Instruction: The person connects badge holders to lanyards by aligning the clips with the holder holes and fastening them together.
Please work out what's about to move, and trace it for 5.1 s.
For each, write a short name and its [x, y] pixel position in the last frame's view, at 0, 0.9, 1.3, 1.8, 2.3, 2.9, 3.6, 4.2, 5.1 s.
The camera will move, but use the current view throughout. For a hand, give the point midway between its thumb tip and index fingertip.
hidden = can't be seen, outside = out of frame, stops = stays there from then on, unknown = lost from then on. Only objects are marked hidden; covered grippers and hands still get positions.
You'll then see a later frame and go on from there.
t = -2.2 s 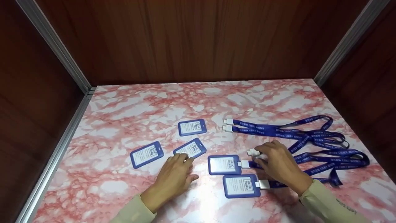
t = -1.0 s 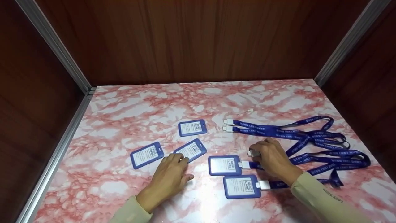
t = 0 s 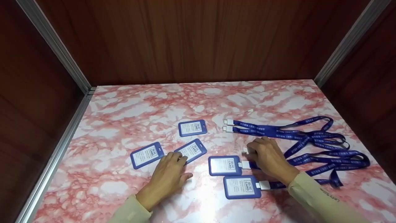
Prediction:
blue lanyard with white clip: [300, 144] [299, 143] [297, 143] [296, 143] [295, 143] [294, 143] [293, 143] [290, 144] [286, 144]
left hand: [193, 165] [194, 160] [194, 156] [192, 153] stops
right hand: [251, 152] [245, 148] [242, 147] [240, 146] [240, 148] [238, 147] [236, 147] [234, 148] [229, 147]

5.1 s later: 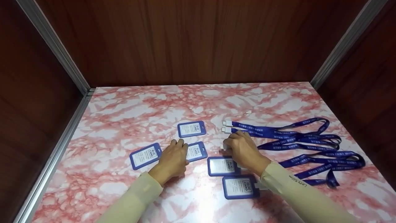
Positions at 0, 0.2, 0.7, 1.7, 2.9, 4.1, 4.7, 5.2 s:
blue lanyard with white clip: [284, 144] [282, 144] [279, 144] [276, 145] [272, 144] stops
right hand: [227, 148] [226, 149] [222, 149] [219, 148] [212, 149] stops

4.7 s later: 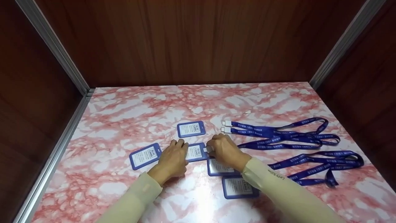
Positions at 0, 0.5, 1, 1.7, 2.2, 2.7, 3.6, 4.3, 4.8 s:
left hand: [191, 151] [192, 152] [192, 152] [192, 151] [191, 152] [190, 155] [188, 157] stops
right hand: [213, 149] [213, 148] [213, 145] [217, 145] [222, 145] [225, 143] [229, 135] [233, 132] [232, 130]

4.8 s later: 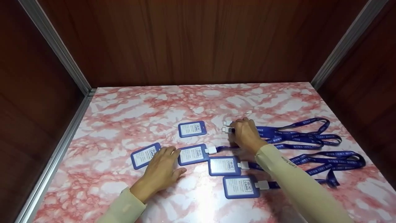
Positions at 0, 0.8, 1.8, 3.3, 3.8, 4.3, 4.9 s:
blue lanyard with white clip: [285, 136] [284, 136] [283, 137] [280, 138] [278, 138] [275, 138] [272, 139]
left hand: [187, 157] [187, 157] [169, 152] [155, 152] [156, 150] stops
right hand: [233, 130] [234, 131] [230, 133] [223, 134] [220, 134] [217, 135] [215, 134]

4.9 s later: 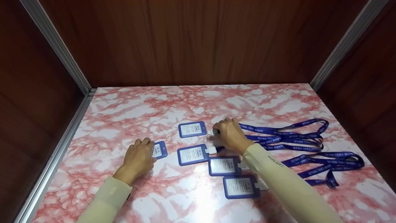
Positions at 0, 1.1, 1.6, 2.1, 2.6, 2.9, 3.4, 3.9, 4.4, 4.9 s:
blue lanyard with white clip: [272, 139] [267, 140] [264, 140] [260, 141] [258, 141] [257, 140] [255, 140] [252, 141] [250, 140] [248, 140]
right hand: [216, 134] [207, 137] [204, 138] [202, 138] [199, 139] [198, 139] [197, 139] [193, 140] [190, 143] [187, 142]

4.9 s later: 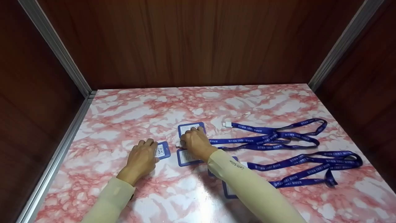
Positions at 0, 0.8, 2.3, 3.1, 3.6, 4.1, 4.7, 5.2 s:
left hand: [162, 149] [164, 149] [165, 148] [165, 148] [165, 148] [168, 146] [175, 144] [178, 143]
right hand: [187, 143] [182, 142] [181, 143] [179, 143] [182, 137] [192, 134] [198, 137] [205, 138]

